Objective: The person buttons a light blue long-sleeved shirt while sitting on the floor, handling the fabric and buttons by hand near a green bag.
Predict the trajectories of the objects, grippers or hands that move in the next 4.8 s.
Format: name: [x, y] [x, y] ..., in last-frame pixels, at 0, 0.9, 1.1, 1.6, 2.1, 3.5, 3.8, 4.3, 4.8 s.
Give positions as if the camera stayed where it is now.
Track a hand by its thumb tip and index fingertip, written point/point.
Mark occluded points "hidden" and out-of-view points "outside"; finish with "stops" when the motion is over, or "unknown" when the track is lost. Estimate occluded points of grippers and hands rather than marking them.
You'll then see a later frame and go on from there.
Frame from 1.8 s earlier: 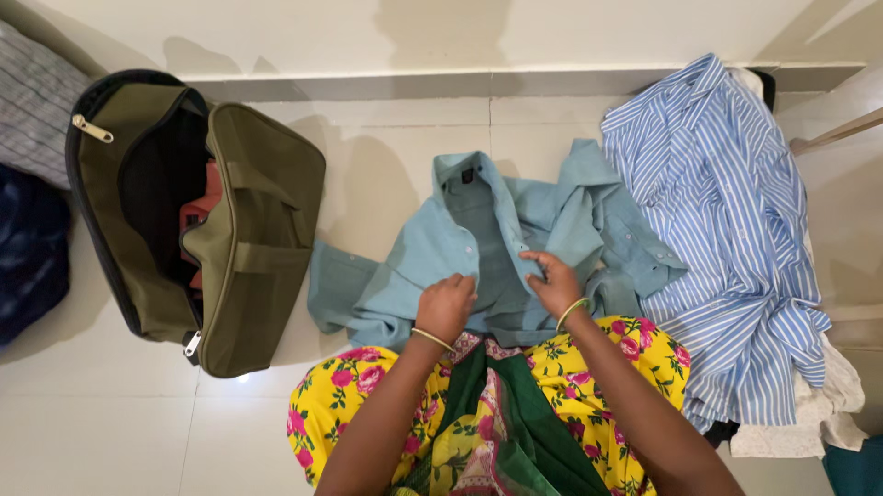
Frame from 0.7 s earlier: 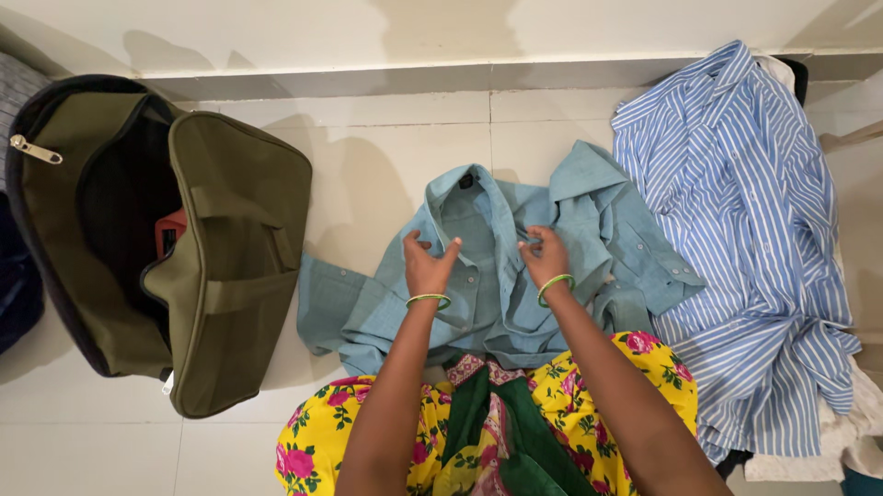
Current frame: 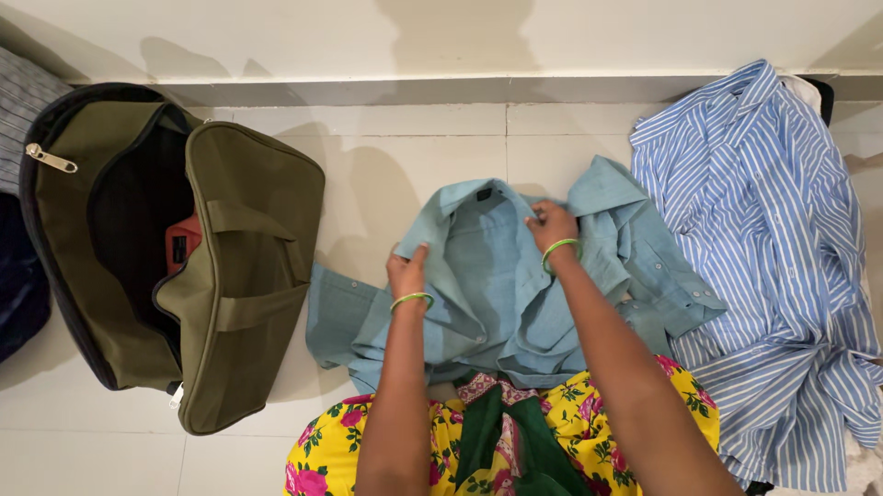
left hand: [425, 243]/[421, 239] [415, 238]/[415, 224] [449, 258]/[446, 247] [473, 321]/[471, 301] [463, 342]/[469, 330] [484, 294]/[478, 291] [480, 288]/[475, 287] [461, 289]/[459, 283] [495, 292]/[491, 290]
right hand: [526, 221]/[534, 210] [560, 223]/[562, 210] [550, 262]/[551, 251] [514, 313]/[528, 292] [532, 332]/[529, 312] [511, 308]/[518, 310] [516, 302]/[523, 303] [525, 286]/[526, 279] [511, 307]/[514, 297]

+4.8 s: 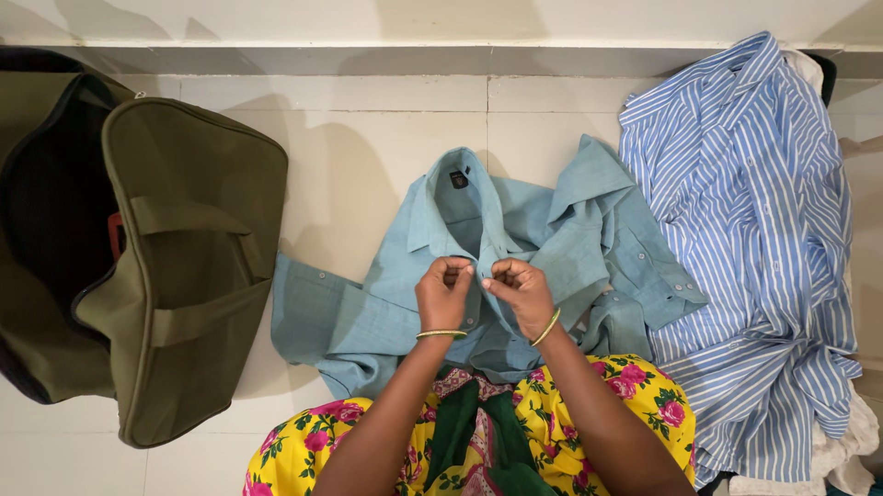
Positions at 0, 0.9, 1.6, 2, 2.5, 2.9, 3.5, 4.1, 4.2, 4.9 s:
left hand: [469, 268]/[465, 266] [480, 275]/[479, 273] [481, 277]/[478, 273] [479, 278]/[476, 275] [476, 277]/[475, 274] [488, 282]/[476, 274] [475, 279]/[469, 276] [476, 278]/[459, 271] [477, 278]/[460, 271] [442, 264]/[438, 246]
right hand: [486, 284]/[490, 274] [490, 279]/[496, 275] [491, 281]/[493, 276] [493, 282]/[493, 275] [491, 282]/[489, 277] [491, 282]/[492, 278] [485, 287]/[483, 282] [484, 281]/[484, 279] [485, 280]/[484, 279] [508, 264]/[504, 251]

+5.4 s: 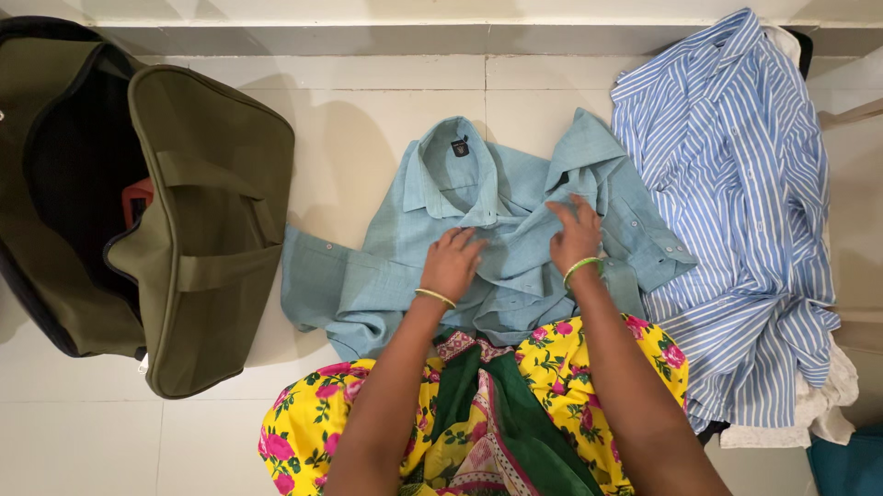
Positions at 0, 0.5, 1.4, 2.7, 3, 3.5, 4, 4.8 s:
left hand: [476, 262]/[483, 243] [455, 242]/[462, 228] [404, 274]/[398, 253] [439, 284]/[438, 276] [439, 282]/[438, 273] [463, 270]/[461, 265] [464, 269]/[460, 258] [464, 269]/[462, 257]
right hand: [560, 235]/[549, 203] [491, 286]/[489, 267] [513, 272]/[516, 262] [463, 294]/[475, 277] [472, 284]/[475, 278] [484, 269]/[481, 266] [481, 268]/[476, 262] [476, 268]/[475, 263]

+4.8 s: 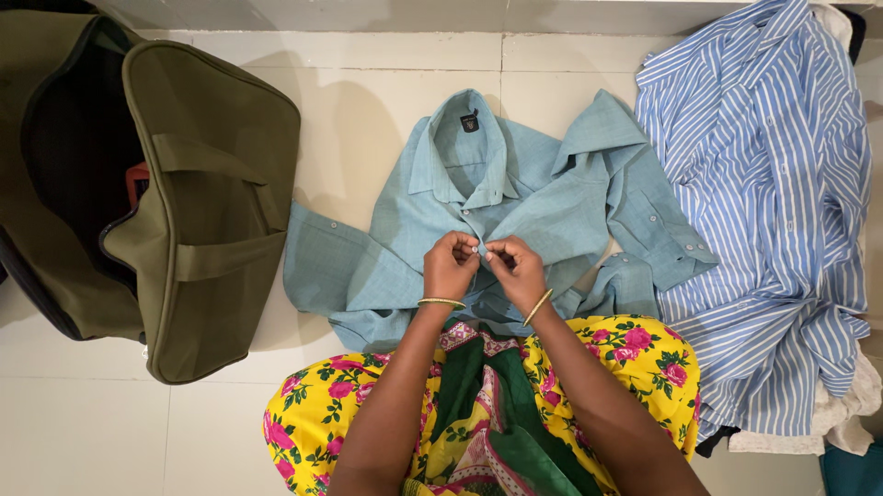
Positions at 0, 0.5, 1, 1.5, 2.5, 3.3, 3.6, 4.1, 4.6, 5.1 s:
left hand: [475, 254]/[474, 243] [482, 256]/[478, 245] [482, 254]/[476, 246] [480, 255]/[475, 247] [473, 252]/[458, 237] [475, 252]/[456, 237] [477, 251]/[458, 237] [478, 248]/[459, 234] [459, 249]/[457, 241] [461, 246]/[467, 219]
right hand: [488, 254]/[487, 250] [492, 253]/[487, 248] [493, 254]/[489, 248] [491, 255]/[488, 248] [480, 264]/[483, 257] [485, 254]/[484, 252] [489, 252]/[486, 250] [492, 249]/[489, 248] [508, 260]/[506, 244] [510, 245]/[493, 223]

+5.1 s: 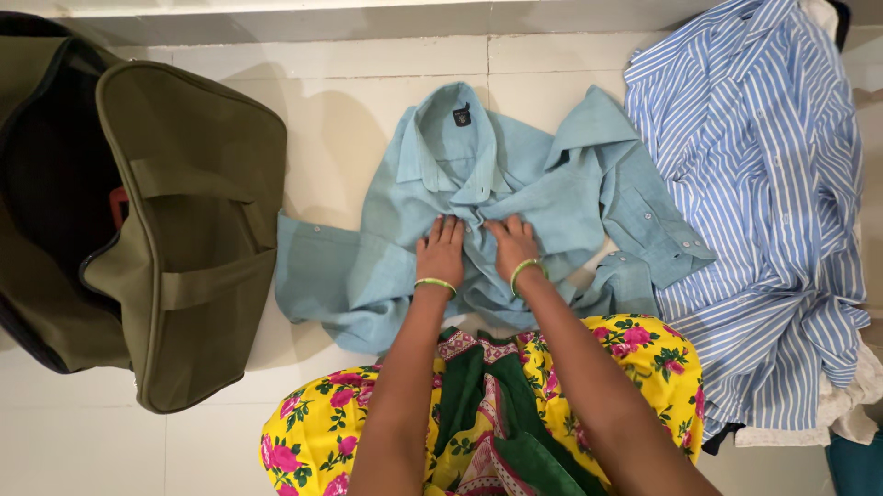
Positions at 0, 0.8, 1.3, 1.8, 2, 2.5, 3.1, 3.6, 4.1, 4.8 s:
light blue long-sleeved shirt: [493, 218] [493, 211] [493, 210] [494, 208] [492, 214] [504, 233] [503, 227] [500, 221] stops
left hand: [454, 250]/[459, 222] [379, 246]/[376, 216] [376, 245]/[386, 212] [370, 248]/[366, 229] [363, 244]/[364, 228] [400, 256]/[392, 253] [461, 303]/[452, 295] [459, 284]/[455, 277] stops
right hand: [503, 247]/[486, 225] [492, 284]/[521, 269] [488, 320]/[491, 290] [505, 305]/[499, 287] [534, 290]/[522, 272] [629, 291]/[615, 279] [537, 304]/[536, 288] [495, 287]/[499, 267] [492, 282]/[506, 265] [497, 279]/[499, 274]

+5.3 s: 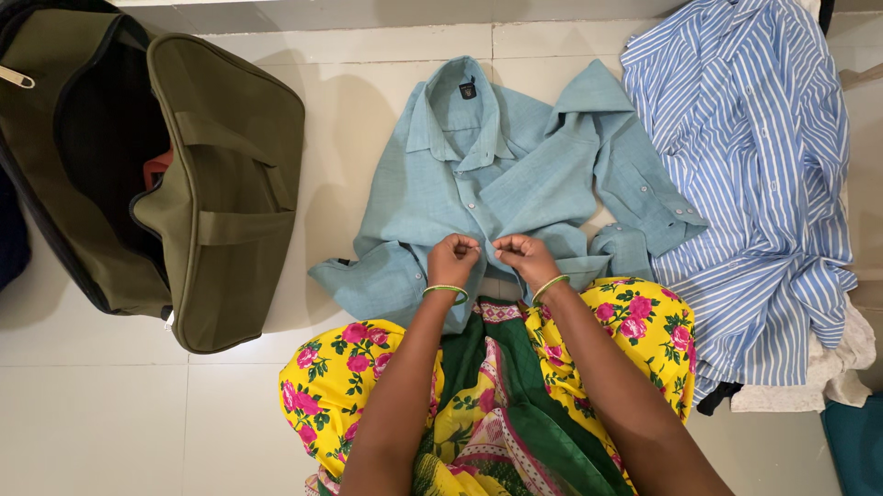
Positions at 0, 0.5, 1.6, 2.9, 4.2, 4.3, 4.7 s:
left hand: [477, 249]/[474, 247] [481, 249]/[479, 244] [482, 243]/[476, 248] [479, 248]/[462, 239] [474, 237]/[472, 222] [468, 228]/[467, 211] [443, 213]/[446, 199]
right hand: [498, 255]/[494, 246] [497, 255]/[492, 246] [493, 251]/[487, 248] [487, 254]/[489, 249] [489, 230]/[484, 225] [490, 225]/[482, 213] [506, 221]/[501, 202]

